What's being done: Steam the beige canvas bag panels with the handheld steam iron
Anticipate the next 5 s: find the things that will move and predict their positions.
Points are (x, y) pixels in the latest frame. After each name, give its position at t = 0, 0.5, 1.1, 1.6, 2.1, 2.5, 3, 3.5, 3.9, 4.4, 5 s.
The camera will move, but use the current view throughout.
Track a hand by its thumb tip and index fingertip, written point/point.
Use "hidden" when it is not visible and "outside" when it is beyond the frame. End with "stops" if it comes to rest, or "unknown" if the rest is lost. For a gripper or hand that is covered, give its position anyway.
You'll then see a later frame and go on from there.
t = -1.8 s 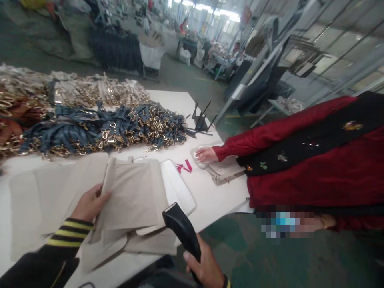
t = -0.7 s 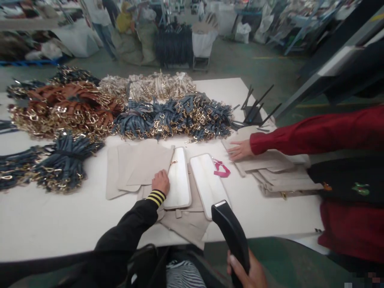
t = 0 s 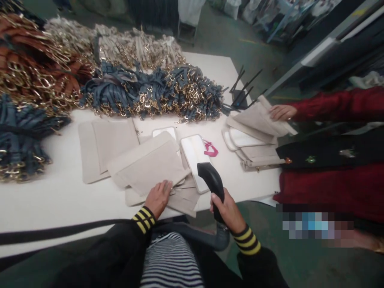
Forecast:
black handheld steam iron with hose: (213, 184) (196, 177) (199, 177) (207, 186) (201, 186) (199, 183) (221, 185) (242, 182) (244, 181) (244, 182) (216, 186)
beige canvas bag panel: (150, 168) (148, 169) (150, 169) (147, 165) (137, 165) (139, 165) (140, 164) (140, 164) (140, 164) (140, 164) (147, 170)
left hand: (165, 193)/(172, 184) (173, 188)/(180, 182) (173, 188)/(180, 184) (184, 169)/(188, 169) (187, 165)/(185, 168) (186, 163)/(184, 165) (196, 166)/(197, 165) (229, 160)/(229, 161) (231, 161)/(231, 160) (231, 160)/(231, 159) (182, 190)/(186, 183)
right hand: (212, 193)/(213, 195) (193, 186)/(198, 186) (197, 185)/(202, 187) (204, 194)/(208, 197) (201, 197)/(203, 195) (197, 194)/(201, 190) (217, 193)/(219, 196) (238, 188)/(239, 192) (239, 185)/(239, 189) (242, 187)/(241, 191) (216, 197)/(217, 199)

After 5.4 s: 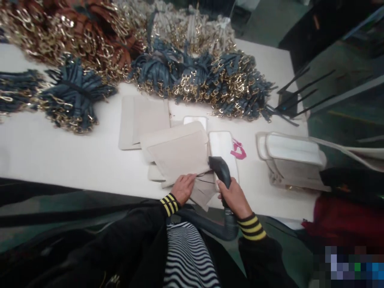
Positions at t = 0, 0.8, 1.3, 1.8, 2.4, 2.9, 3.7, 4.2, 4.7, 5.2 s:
black handheld steam iron with hose: (222, 172) (176, 191) (158, 168) (150, 154) (159, 152) (187, 182) (165, 165) (166, 155) (223, 180) (237, 191)
beige canvas bag panel: (177, 154) (184, 156) (187, 155) (187, 152) (187, 152) (178, 151) (185, 147) (180, 141) (158, 113) (187, 151)
left hand: (191, 186)/(196, 182) (164, 187)/(165, 186) (142, 148)/(140, 149) (139, 147)/(140, 148) (141, 146)/(141, 146) (148, 146)/(150, 145) (148, 147)/(146, 150) (151, 147)/(153, 148) (120, 96)/(128, 109) (185, 186)/(189, 186)
right hand: (215, 182)/(220, 183) (178, 204)/(181, 197) (159, 181)/(165, 175) (149, 167)/(156, 164) (153, 166)/(161, 163) (185, 198)/(188, 193) (162, 184)/(170, 176) (160, 177)/(172, 169) (215, 195)/(215, 196) (230, 204)/(227, 211)

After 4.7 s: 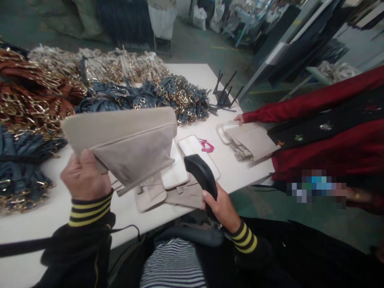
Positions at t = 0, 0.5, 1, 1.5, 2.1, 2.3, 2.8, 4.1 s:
black handheld steam iron with hose: (203, 176) (217, 179) (198, 183) (212, 178) (201, 179) (187, 182) (152, 196) (162, 170)
beige canvas bag panel: (127, 146) (169, 168) (170, 169) (170, 166) (170, 168) (169, 169) (167, 170) (167, 172)
left hand: (88, 149)/(98, 156) (180, 199)/(184, 197) (168, 181)/(169, 176) (191, 190)/(194, 181) (178, 201)/(184, 194) (146, 190)/(148, 185) (137, 179)/(141, 183) (141, 162)/(143, 161)
right hand: (202, 191)/(204, 191) (216, 192)/(218, 199) (198, 195)/(200, 196) (211, 190)/(213, 198) (200, 191)/(204, 194) (188, 195)/(193, 195) (157, 208)/(160, 204) (164, 180)/(168, 179)

